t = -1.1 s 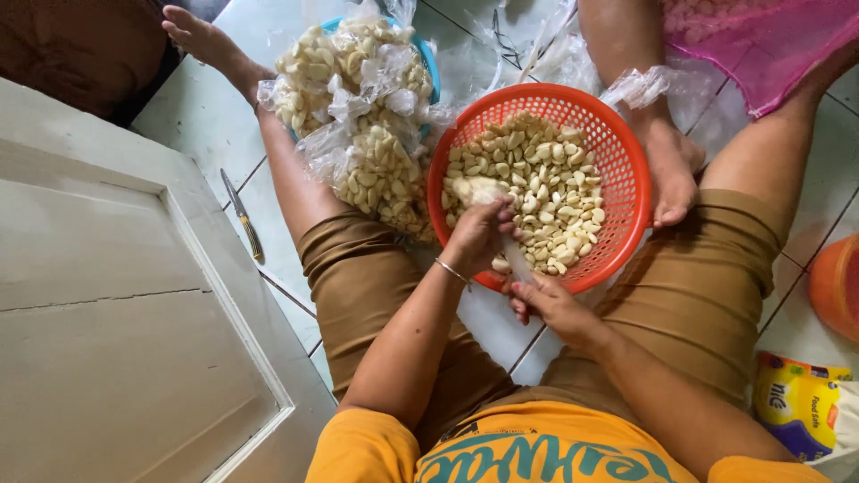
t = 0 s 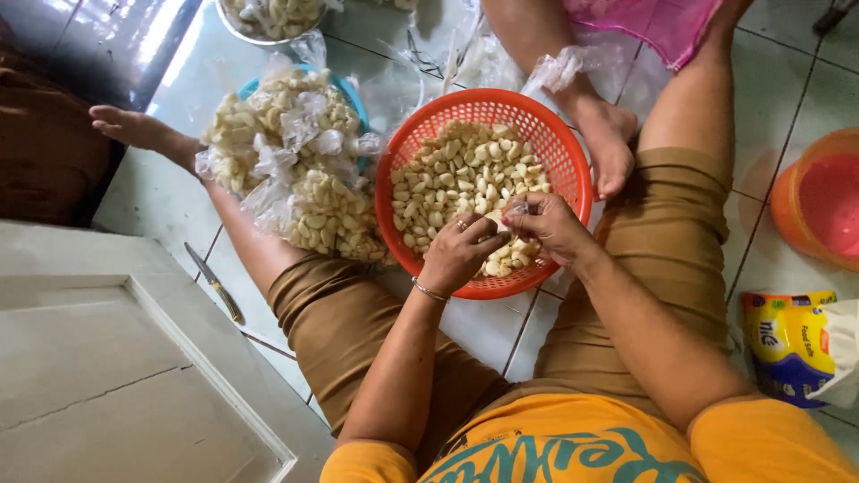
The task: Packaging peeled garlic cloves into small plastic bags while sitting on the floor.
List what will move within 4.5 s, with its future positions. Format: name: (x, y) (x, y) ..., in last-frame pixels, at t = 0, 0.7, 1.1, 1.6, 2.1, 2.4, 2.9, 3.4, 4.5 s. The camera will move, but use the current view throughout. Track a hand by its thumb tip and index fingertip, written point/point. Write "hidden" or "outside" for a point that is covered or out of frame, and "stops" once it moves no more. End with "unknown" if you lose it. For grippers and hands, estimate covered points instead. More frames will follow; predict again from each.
small plastic bag filled with garlic: (498, 223) (495, 246) (493, 242) (493, 243) (411, 288) (386, 276) (378, 284) (370, 292) hidden
empty clear plastic bag: (558, 70) (558, 70) (558, 70) (558, 70) (558, 70) (558, 70) (549, 81) (440, 185) (461, 186)
left hand: (499, 231)/(503, 239) (485, 224)/(494, 218) (477, 228)/(479, 222) (486, 222)/(485, 219) (349, 210)/(370, 192) (355, 217)/(371, 202) (423, 223)/(428, 213) (423, 202)/(442, 188) (379, 193)/(347, 196)
right hand: (504, 221)/(507, 213) (490, 235)/(488, 222) (494, 229)/(492, 232) (490, 228)/(482, 217) (420, 277)/(429, 285) (381, 278)/(363, 243) (564, 88)/(567, 70) (486, 244)/(479, 215) (558, 167)/(559, 189)

